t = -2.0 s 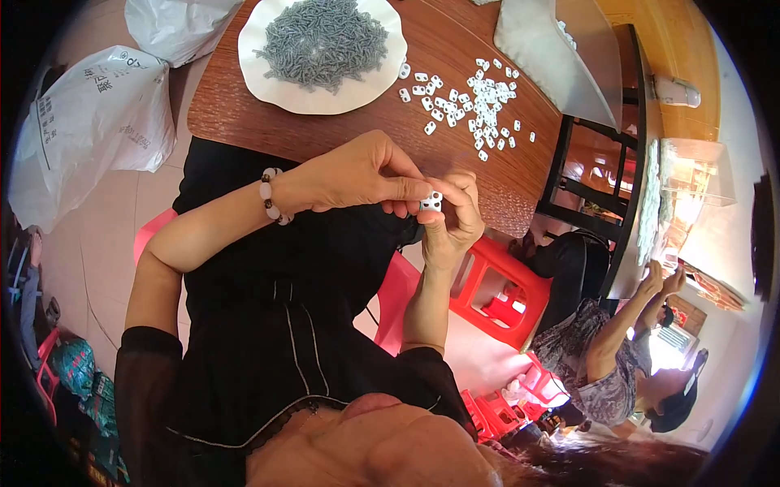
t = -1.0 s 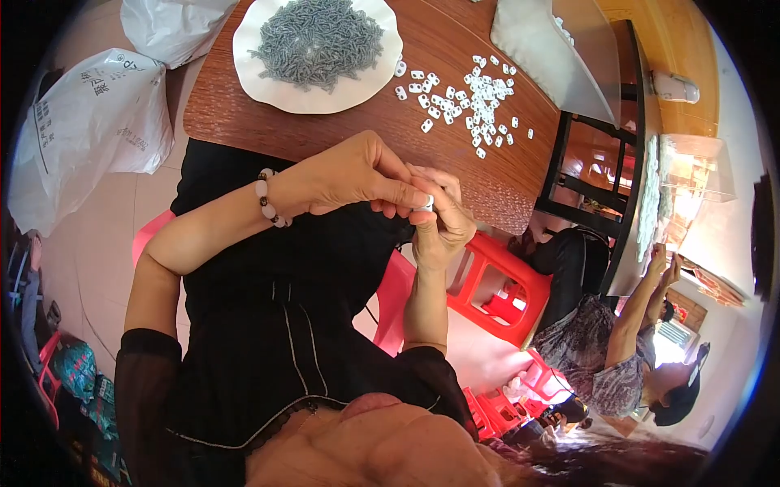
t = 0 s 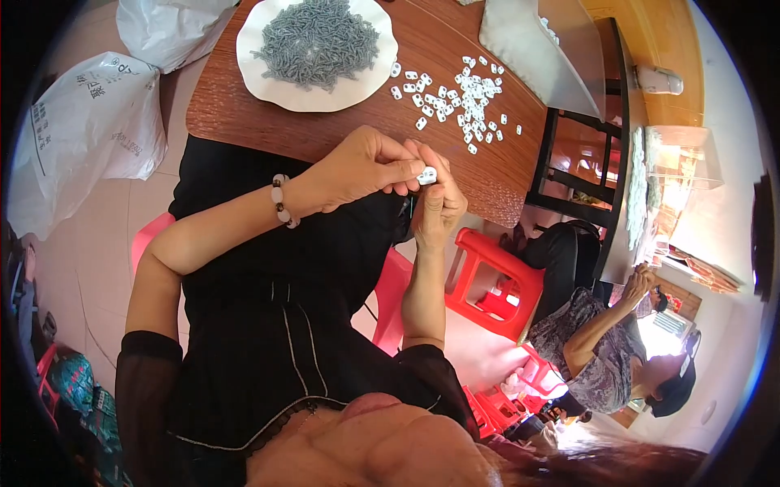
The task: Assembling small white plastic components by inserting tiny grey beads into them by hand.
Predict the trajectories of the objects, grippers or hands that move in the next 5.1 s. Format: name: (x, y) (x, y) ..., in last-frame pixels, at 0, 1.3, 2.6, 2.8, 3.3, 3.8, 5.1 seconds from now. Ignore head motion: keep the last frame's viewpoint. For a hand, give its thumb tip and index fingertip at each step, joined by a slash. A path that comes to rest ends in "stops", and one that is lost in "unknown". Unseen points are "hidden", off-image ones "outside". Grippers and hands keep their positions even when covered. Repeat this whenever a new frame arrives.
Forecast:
assembled white plastic cord lock: (427, 177) (522, 79) hidden hidden hidden hidden hidden
left hand: (423, 169)/(419, 183) (517, 74)/(504, 84) outside outside outside outside (469, 52)/(469, 49)
right hand: (440, 189)/(422, 149) (458, 165)/(419, 147) (442, 169)/(415, 157) (433, 165)/(404, 153) (435, 167)/(403, 156) (432, 166)/(406, 154) (435, 158)/(405, 147)

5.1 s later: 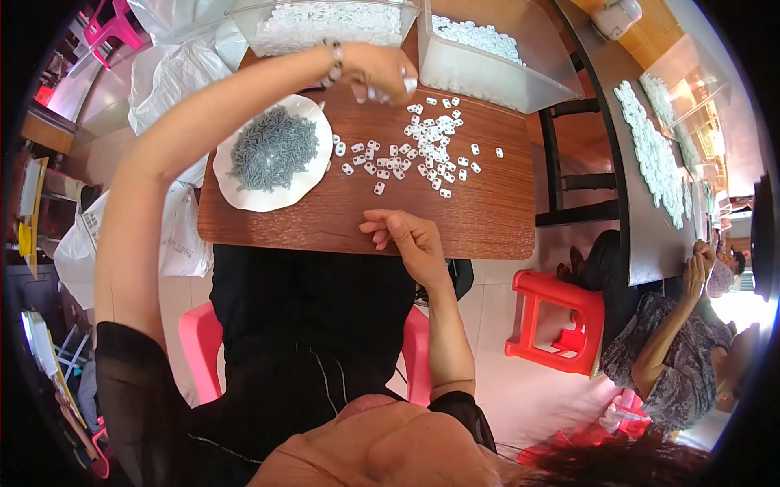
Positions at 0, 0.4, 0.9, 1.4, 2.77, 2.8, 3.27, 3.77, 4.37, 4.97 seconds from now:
handful of white plastic pieces: (388, 88) (419, 122) (398, 152) (395, 159) hidden hidden hidden hidden hidden hidden
small white two-hole plastic piece: hidden hidden hidden (290, 143) (290, 143) (290, 143) (290, 143) (292, 139) (355, 239) (358, 243)
left hand: (398, 103)/(401, 100) (418, 137)/(415, 130) (416, 159)/(410, 138) (443, 142)/(410, 130) (366, 126)/(373, 124) (359, 122)/(363, 119) (281, 146)/(282, 136) (284, 146)/(279, 141) (346, 246)/(340, 241) (351, 247)/(345, 244)
right hand: (394, 216)/(369, 215) (369, 230)/(360, 217) (374, 227)/(364, 216) (378, 226)/(366, 216) (383, 225)/(369, 216) (383, 225)/(369, 216) (383, 223)/(371, 214) (385, 223)/(372, 213) (365, 241)/(363, 225) (362, 249)/(364, 242)

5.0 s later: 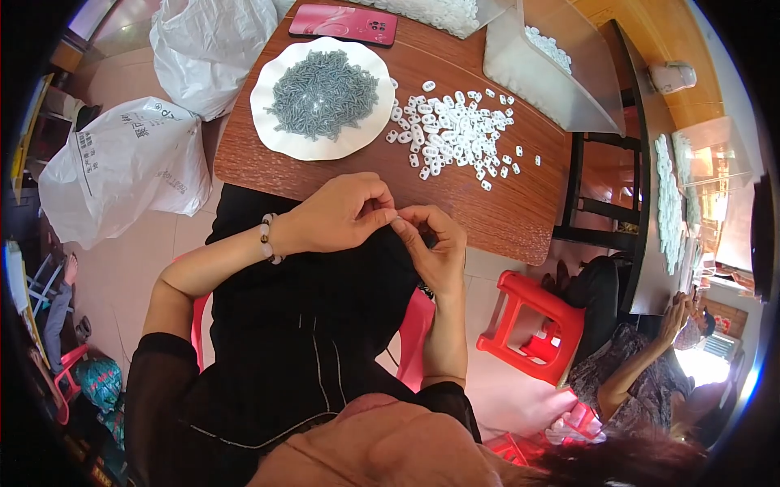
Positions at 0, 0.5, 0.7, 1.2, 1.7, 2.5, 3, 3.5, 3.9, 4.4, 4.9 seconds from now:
small white two-hole plastic piece: (396, 215) (403, 220) (417, 212) (419, 209) (420, 207) (417, 207) (417, 207) (417, 205) (418, 206) (429, 194) (355, 125)
tiny grey spring: hidden hidden hidden hidden hidden hidden hidden hidden (328, 92) (333, 87) (359, 109)
left hand: (391, 218)/(384, 213) (398, 216)/(394, 208) (381, 181)/(384, 176) (306, 126)/(304, 115) (313, 112)/(309, 109) (317, 119)/(315, 115) (324, 123)/(318, 117) (320, 99)/(315, 106) (322, 96)/(315, 105) (330, 90)/(314, 106) (350, 109)/(338, 113)
right hand: (398, 222)/(401, 216) (403, 226)/(407, 225) (416, 216)/(419, 220) (418, 211)/(420, 216) (419, 210)/(421, 214) (418, 210)/(420, 214) (418, 210)/(420, 214) (418, 209)/(420, 213) (418, 210)/(420, 212) (429, 196)/(426, 198) (362, 133)/(360, 128)

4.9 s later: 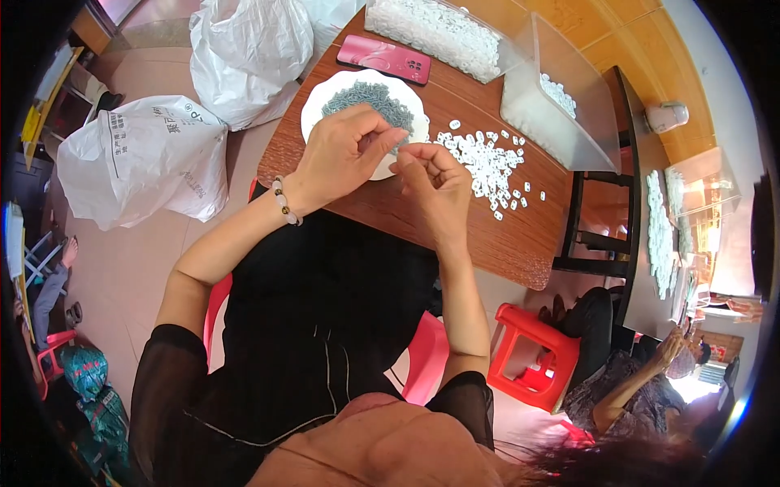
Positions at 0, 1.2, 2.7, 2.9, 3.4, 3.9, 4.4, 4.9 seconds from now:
small white two-hole plastic piece: (399, 151) hidden (399, 152) (407, 158) (436, 186) (429, 207) stops
tiny grey spring: (406, 138) hidden (403, 142) (408, 151) (419, 176) (422, 191) (423, 201) (422, 202)
left hand: (399, 136)/(386, 139) (391, 120)/(383, 120) (400, 140)/(396, 143) (404, 152)/(401, 155) (414, 179)/(407, 182) (417, 188)/(416, 197) (416, 197)/(415, 204) (417, 198)/(416, 205)
right hand: (405, 158)/(402, 154) (395, 129)/(389, 130) (404, 150)/(405, 148) (409, 161)/(410, 156) (437, 191)/(431, 195) (435, 209)/(431, 213) stops

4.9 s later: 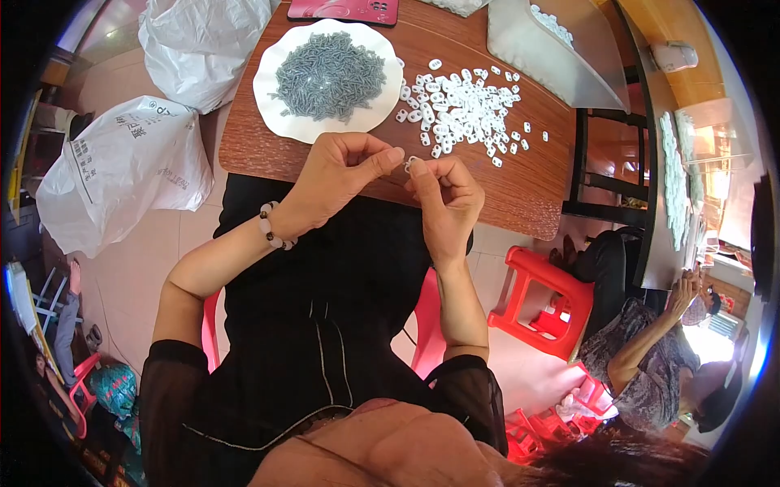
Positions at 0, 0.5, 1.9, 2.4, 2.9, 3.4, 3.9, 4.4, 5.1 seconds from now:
small white two-hole plastic piece: (411, 164) (410, 166) (416, 167) (410, 170) (407, 172) (406, 171) (445, 165) (484, 163) (484, 159)
left hand: (397, 157)/(398, 164) (397, 158)/(397, 165) (393, 156)/(396, 167) (396, 166)/(400, 168) (396, 167)/(400, 168) (395, 167)/(398, 169) (401, 158)/(406, 161) (440, 152)/(446, 136) (447, 151)/(446, 139)
right hand: (417, 167)/(416, 175) (415, 169)/(415, 175) (425, 167)/(419, 176) (417, 171)/(413, 177) (413, 173)/(410, 181) (414, 174)/(410, 180) (451, 166)/(444, 173) (491, 165)/(483, 171) (492, 161)/(484, 166)

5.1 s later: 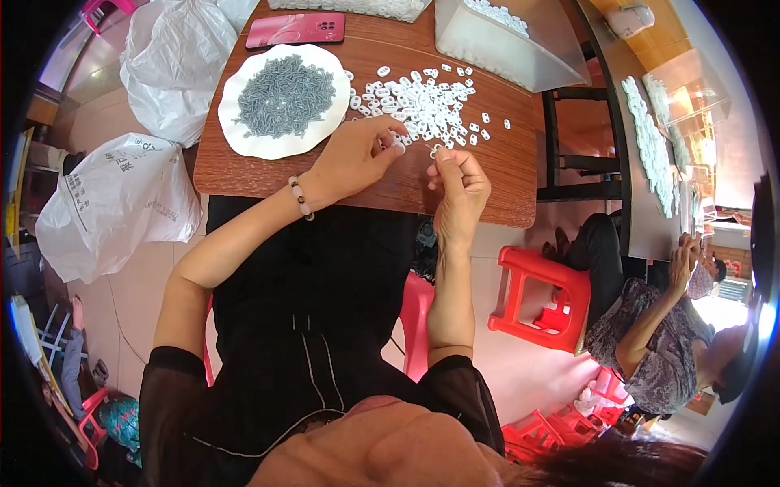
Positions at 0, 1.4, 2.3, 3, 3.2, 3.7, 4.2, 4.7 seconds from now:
small white two-hole plastic piece: (436, 151) (417, 154) (414, 157) (411, 156) (410, 156) (400, 167) (387, 174) (387, 173)
white oval plastic shell: (400, 142) (399, 179) (384, 171) (386, 178) (386, 178) (372, 170) stops
left hand: (402, 151)/(400, 140) (395, 176)/(401, 174) (378, 161)/(388, 172) (382, 175)/(390, 180) (380, 174)/(387, 183) (362, 163)/(375, 172) (356, 162)/(368, 169) (356, 164)/(367, 169)
right hand: (444, 152)/(437, 158) (430, 156)/(418, 160) (427, 158)/(414, 166) (424, 157)/(411, 163) (422, 157)/(409, 163) (410, 165)/(402, 169) (394, 173)/(393, 179) (394, 172)/(393, 178)

